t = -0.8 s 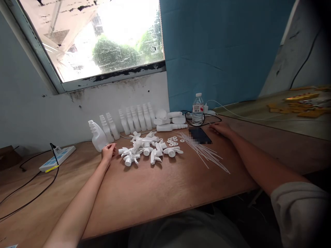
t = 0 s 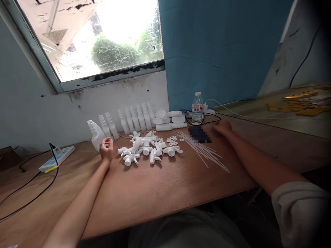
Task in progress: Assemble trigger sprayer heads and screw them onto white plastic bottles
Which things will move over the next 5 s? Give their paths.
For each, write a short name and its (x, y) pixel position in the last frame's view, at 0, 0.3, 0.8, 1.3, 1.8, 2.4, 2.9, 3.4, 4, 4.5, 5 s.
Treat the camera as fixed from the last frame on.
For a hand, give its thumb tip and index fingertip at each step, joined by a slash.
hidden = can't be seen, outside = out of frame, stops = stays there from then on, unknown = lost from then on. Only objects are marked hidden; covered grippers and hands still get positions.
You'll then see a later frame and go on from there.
white trigger sprayer head: hidden hidden (144, 142) (164, 170) (167, 168) stops
small white ring gasket: hidden hidden hidden (169, 142) (162, 156) (163, 159) (166, 163) hidden hidden hidden (167, 165)
left hand: (109, 141)/(107, 139) (137, 144)/(133, 136) (141, 146)/(140, 141) (162, 170)/(159, 170) (162, 172)/(160, 171) (162, 172)/(160, 171) (163, 171)/(165, 166) (163, 172)/(167, 167) (163, 171)/(166, 167) (162, 172)/(165, 166) (162, 172)/(168, 164)
right hand: (210, 125)/(213, 126) (210, 122)/(209, 122) (175, 139)/(170, 139) (172, 142)/(169, 142) (169, 161)/(162, 158) (170, 165)/(164, 162) (170, 166)/(168, 167) (170, 167)/(169, 168) (169, 165)/(168, 169) (170, 159)/(166, 161) (188, 142)/(195, 142)

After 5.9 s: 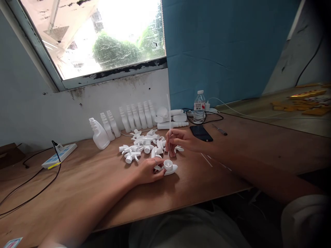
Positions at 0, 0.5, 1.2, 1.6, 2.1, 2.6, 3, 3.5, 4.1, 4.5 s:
white plastic bottle: (100, 136) (100, 136) (100, 136) (100, 136) (100, 136) (100, 136) (100, 135) (112, 135) (118, 136) (125, 137)
white trigger sprayer head: (169, 167) (169, 167) (169, 167) (169, 168) (165, 165) (162, 158) (163, 159) (168, 156) (168, 166) (172, 147)
thin white dip tube: (170, 124) (166, 129) (171, 129) (169, 133) (156, 128) (159, 128) (154, 128) (144, 127) (143, 139) (148, 140)
left hand: (165, 171)/(169, 165) (165, 170)/(166, 170) (164, 171)/(169, 167) (164, 170)/(166, 171) (164, 166)/(164, 166) (111, 135)/(111, 134) (104, 143)/(96, 144) (105, 141)/(103, 136) (109, 141)/(109, 136) (113, 140)/(114, 134)
right hand: (170, 140)/(170, 142) (167, 149)/(168, 151) (168, 158)/(170, 161) (169, 161)/(170, 165) (169, 154)/(163, 152) (170, 154)/(161, 154) (168, 155)/(161, 156) (171, 152)/(165, 151) (169, 158)/(162, 160) (169, 152)/(164, 142)

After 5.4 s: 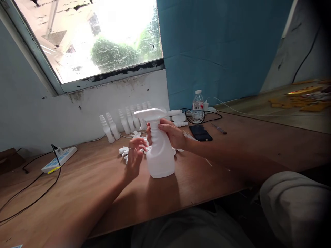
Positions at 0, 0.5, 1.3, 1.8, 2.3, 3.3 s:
white plastic bottle: (160, 156) (154, 155) hidden hidden hidden (159, 162)
white trigger sprayer head: (152, 115) (145, 118) (147, 119) (147, 118) (146, 119) (150, 118)
left hand: (140, 151)/(143, 141) (145, 116)/(145, 114) (147, 117)/(144, 118) (147, 118)/(143, 120) (147, 118)/(142, 121) (122, 106)/(124, 105)
right hand: (158, 126)/(152, 125) (149, 125)/(143, 130) (144, 130)/(142, 129) (142, 129)/(143, 133) (147, 127)/(143, 132) (150, 136)/(146, 136)

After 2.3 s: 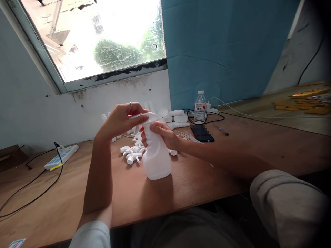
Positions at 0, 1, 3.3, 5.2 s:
white plastic bottle: (157, 158) (161, 159) hidden (70, 155)
white trigger sprayer head: (148, 118) (152, 117) hidden (48, 133)
left hand: (150, 117)/(145, 120) (125, 105)/(127, 104) unknown
right hand: (150, 126)/(146, 131) (152, 135)/(148, 135) unknown

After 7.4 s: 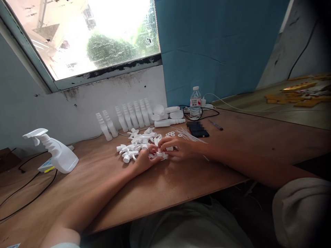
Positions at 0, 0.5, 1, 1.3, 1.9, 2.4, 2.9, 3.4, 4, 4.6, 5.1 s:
thin white dip tube: hidden hidden hidden hidden hidden (173, 103) (169, 118) (161, 119) (160, 123) (159, 122) (171, 115)
left hand: (162, 158)/(158, 151) (161, 158)/(159, 153) (161, 158)/(160, 151) (161, 158)/(160, 153) (162, 159)/(161, 151) (164, 160)/(162, 151) (165, 162)/(164, 152) (165, 161)/(163, 150) (166, 160)/(164, 153) (166, 161)/(162, 144) (120, 127)/(116, 122)
right hand: (166, 153)/(162, 155) (164, 154)/(160, 155) (168, 134)/(164, 134) (182, 129)/(188, 132) (188, 133)/(195, 134) (176, 115)/(177, 119) (162, 149)/(163, 149) (162, 148)/(167, 150) (162, 151)/(169, 152) (168, 152)/(161, 152) (166, 151)/(159, 149)

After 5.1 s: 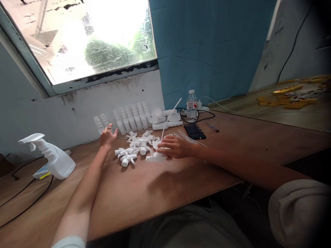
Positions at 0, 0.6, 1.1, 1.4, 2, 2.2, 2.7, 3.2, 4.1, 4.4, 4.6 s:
white plastic bottle: (100, 127) (102, 132) (111, 116) (110, 116) (138, 113) (159, 123) (156, 160) (150, 164) stops
white trigger sprayer head: (157, 156) (157, 154) (187, 83) (218, 52) (172, 72) (177, 67) (147, 116) (140, 121) (143, 124) stops
thin white dip tube: (168, 118) (170, 116) (150, 105) (159, 83) hidden hidden hidden hidden hidden hidden hidden
left hand: (118, 131)/(114, 126) (107, 141)/(103, 139) (106, 126)/(103, 127) (107, 125)/(104, 126) (130, 126)/(124, 125) (149, 139)/(143, 135) (125, 118)/(132, 117) (139, 127)/(137, 116) (139, 124)/(132, 127) stops
right hand: (164, 154)/(157, 152) (165, 150)/(158, 149) (175, 102)/(175, 93) (206, 57)/(193, 59) (171, 82)/(164, 80) (175, 82)/(164, 85) (154, 124)/(147, 130) (149, 131)/(142, 136) (144, 134)/(143, 145) (146, 132)/(146, 145) (144, 135)/(145, 147)

